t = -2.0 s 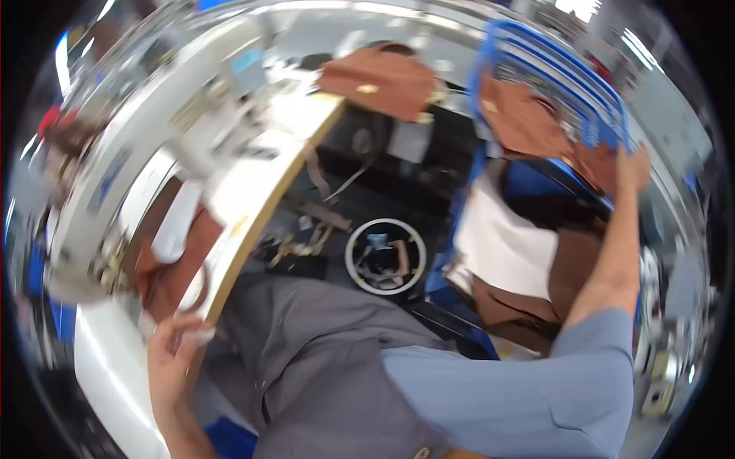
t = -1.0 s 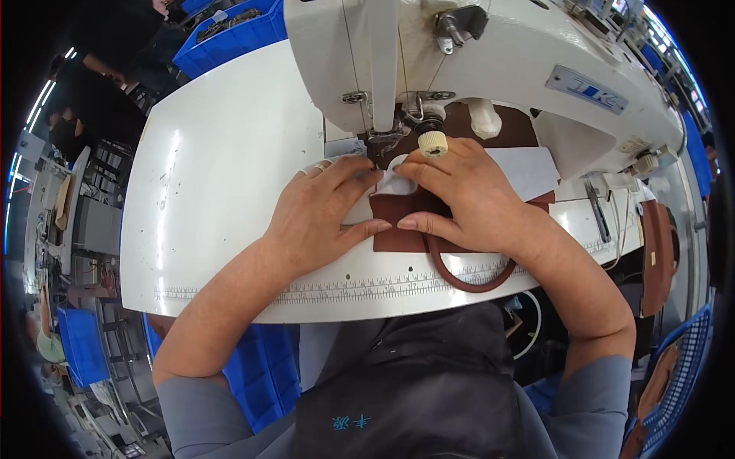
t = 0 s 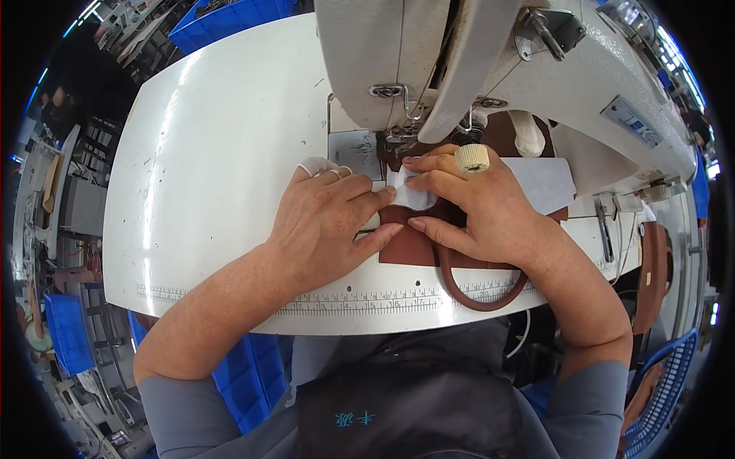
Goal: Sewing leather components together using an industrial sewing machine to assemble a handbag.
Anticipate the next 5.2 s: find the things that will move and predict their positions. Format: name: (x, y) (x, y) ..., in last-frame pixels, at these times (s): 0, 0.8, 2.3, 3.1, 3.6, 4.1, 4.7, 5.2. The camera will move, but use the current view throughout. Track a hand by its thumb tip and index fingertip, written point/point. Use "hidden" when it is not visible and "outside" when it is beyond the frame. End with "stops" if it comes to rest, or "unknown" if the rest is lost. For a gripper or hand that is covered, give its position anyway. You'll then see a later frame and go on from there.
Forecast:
brown leather handbag assembly with handle and white lining: (462, 204) (473, 195) (464, 209) (466, 209) (476, 262) (487, 213) (506, 197) (509, 197)
left hand: (387, 229)/(388, 195) (377, 206)/(377, 202) (370, 198)/(371, 188) (382, 235)/(344, 222) (342, 255)/(336, 230) (357, 236)/(349, 207) (433, 293)/(450, 270) (449, 266)/(470, 243)
right hand: (420, 224)/(426, 187) (511, 202)/(522, 144) (550, 241)/(558, 231) (467, 324)/(473, 311) (448, 427)/(469, 420) (449, 355)/(460, 353) (523, 317)/(547, 307) (505, 314)/(517, 307)

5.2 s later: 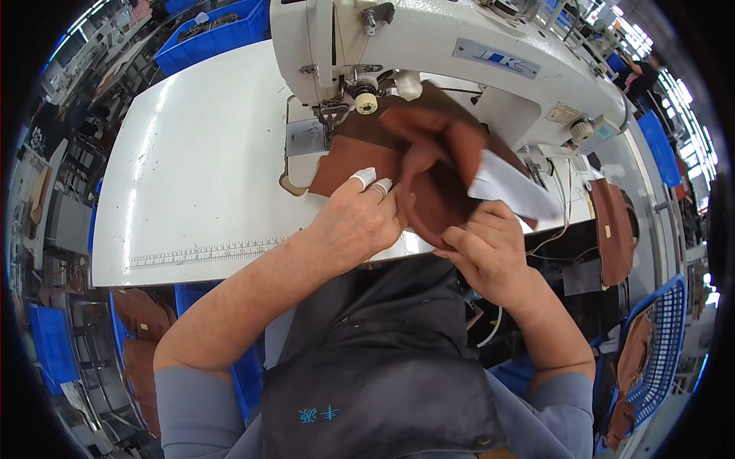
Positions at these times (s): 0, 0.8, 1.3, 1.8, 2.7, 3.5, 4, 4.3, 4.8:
brown leather handbag assembly with handle and white lining: (436, 161) (357, 248) (336, 256) (318, 270) (320, 282) (332, 281) (330, 276) (325, 277) (324, 278)
left hand: (388, 217)/(403, 197) (310, 315)/(325, 298) (300, 303)/(308, 286) (273, 281)/(281, 272) (269, 280)/(289, 254) (276, 257)/(310, 240) (267, 253)/(297, 235) (276, 241)/(291, 230) (278, 241)/(290, 230)
right hand: (442, 248)/(447, 234) (332, 379)/(320, 351) (350, 368)/(324, 333) (348, 231)/(342, 199) (330, 252)/(331, 241) (347, 249)/(361, 246) (340, 244)/(354, 240) (343, 245)/(349, 241) (336, 243)/(337, 241)

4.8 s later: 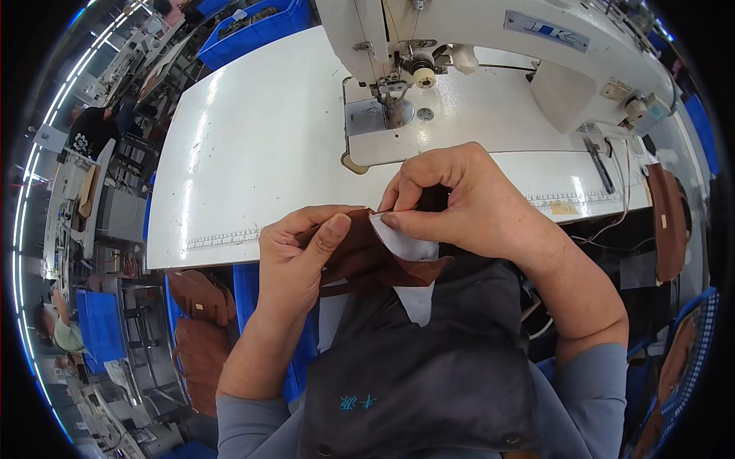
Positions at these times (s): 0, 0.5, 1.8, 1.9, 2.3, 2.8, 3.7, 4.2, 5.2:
brown leather handbag assembly with handle and white lining: (387, 255) (386, 252) (392, 266) (390, 265) (400, 268) (401, 272) (404, 268) (405, 254) (416, 250)
left hand: (341, 217)/(353, 207) (335, 217)/(347, 207) (383, 247)/(347, 240) (385, 244)/(351, 243) (366, 234)/(358, 239) (356, 240)/(355, 246) (380, 234)/(369, 241) (442, 243)/(369, 216) (400, 237)/(377, 245)
right hand: (400, 219)/(401, 217) (397, 215)/(401, 217) (381, 223)/(395, 224) (380, 221)/(394, 224) (387, 225)/(398, 225) (387, 224)/(404, 227) (388, 227)/(405, 227) (377, 203)/(393, 207) (390, 200)/(405, 204)

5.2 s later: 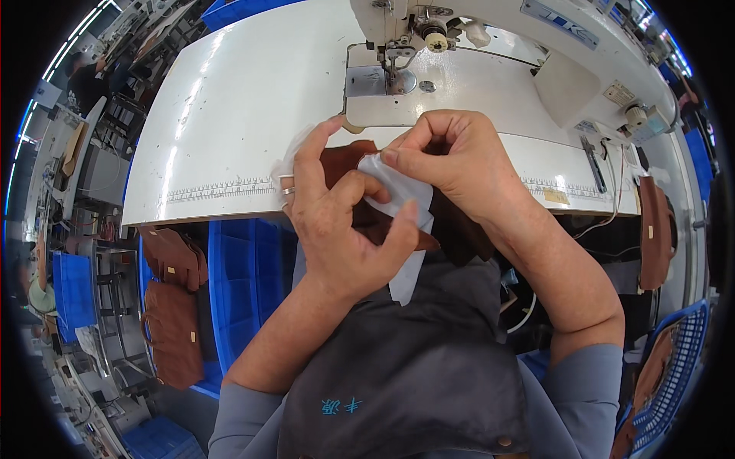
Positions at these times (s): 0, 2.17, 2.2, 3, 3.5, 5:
brown leather handbag assembly with handle and white lining: (408, 212) (405, 241) (405, 241) (402, 235) stops
left hand: (391, 198)/(366, 203) (365, 194)/(350, 203) (366, 192)/(349, 199) (376, 195)/(362, 197) (384, 199)/(365, 195) (359, 183)/(343, 195)
right hand: (386, 157)/(400, 164) (389, 177)/(402, 184) (390, 178)/(402, 185) (392, 181)/(403, 184) (391, 180)/(403, 180) (387, 174)/(393, 171)

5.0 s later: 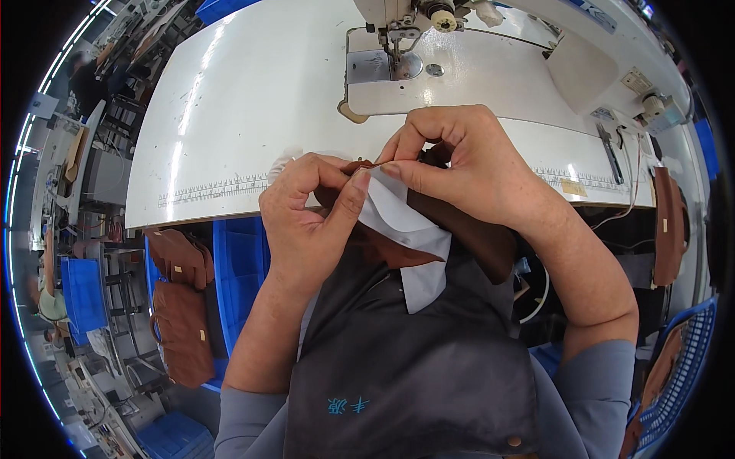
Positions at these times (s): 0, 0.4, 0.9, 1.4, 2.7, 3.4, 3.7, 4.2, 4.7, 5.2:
brown leather handbag assembly with handle and white lining: (408, 232) (405, 223) (404, 218) (405, 216) (362, 216) (294, 198) (310, 187) (315, 173) (295, 164) (298, 160)
left hand: (364, 178)/(347, 191) (357, 168)/(344, 180) (356, 163)/(341, 178) (357, 165)/(340, 181) (307, 156)/(303, 150) (370, 158)/(371, 157) (383, 158)/(383, 155) (379, 128)/(381, 128) (376, 147)/(370, 99) outside
right hand: (394, 168)/(401, 164) (390, 160)/(394, 156) (389, 156)/(403, 161) (390, 160)/(404, 160) (344, 152)/(358, 137) (371, 193)/(367, 183) (408, 183)/(375, 170) (407, 160)/(382, 143) (407, 157)/(388, 141) (403, 147)/(380, 138)

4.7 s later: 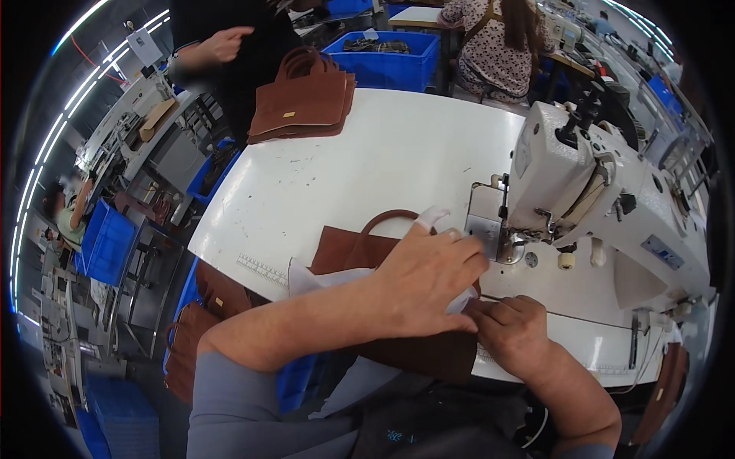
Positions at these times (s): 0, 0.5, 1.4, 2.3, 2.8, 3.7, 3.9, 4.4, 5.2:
brown leather handbag assembly with handle and white lining: (390, 301) (392, 293) (404, 296) (389, 286) (388, 287) (408, 278) (414, 276) (372, 296) (383, 287)
left hand: (464, 319)/(475, 276) (484, 125)/(450, 86) (484, 66)/(467, 21) (451, 369)/(454, 360) (456, 373)/(462, 363) (202, 289)/(194, 276) (235, 298)/(230, 283) (477, 311)/(473, 255) (453, 373)/(458, 364)
right hand: (481, 327)/(472, 311) (481, 317)/(468, 306) (481, 315)/(470, 305) (489, 290)/(475, 285) (491, 286)/(475, 281) (505, 291)/(485, 284) (514, 294)/(494, 284) (484, 317)/(477, 305) (480, 306)/(468, 298)

